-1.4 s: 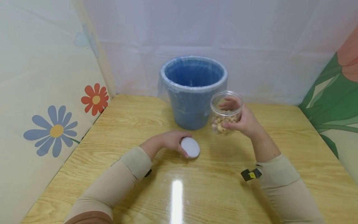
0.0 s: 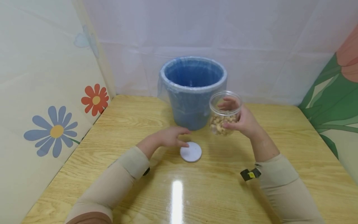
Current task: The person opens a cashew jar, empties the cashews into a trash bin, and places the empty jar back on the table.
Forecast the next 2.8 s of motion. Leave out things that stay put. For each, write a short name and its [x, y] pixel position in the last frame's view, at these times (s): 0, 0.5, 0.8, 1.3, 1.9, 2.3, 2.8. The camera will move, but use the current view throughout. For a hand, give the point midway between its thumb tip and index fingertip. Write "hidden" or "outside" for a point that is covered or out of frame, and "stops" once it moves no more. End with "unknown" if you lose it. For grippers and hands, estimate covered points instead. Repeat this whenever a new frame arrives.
left hand: [184, 139] [174, 107] [162, 89] [154, 75] [154, 75] [157, 74] [159, 75]

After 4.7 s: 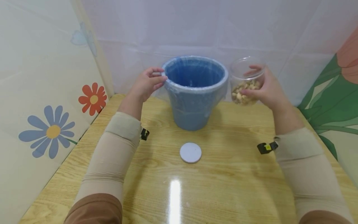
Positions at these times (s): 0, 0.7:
clear plastic cashew jar: [247, 81] [245, 69]
right hand: [238, 78] [235, 65]

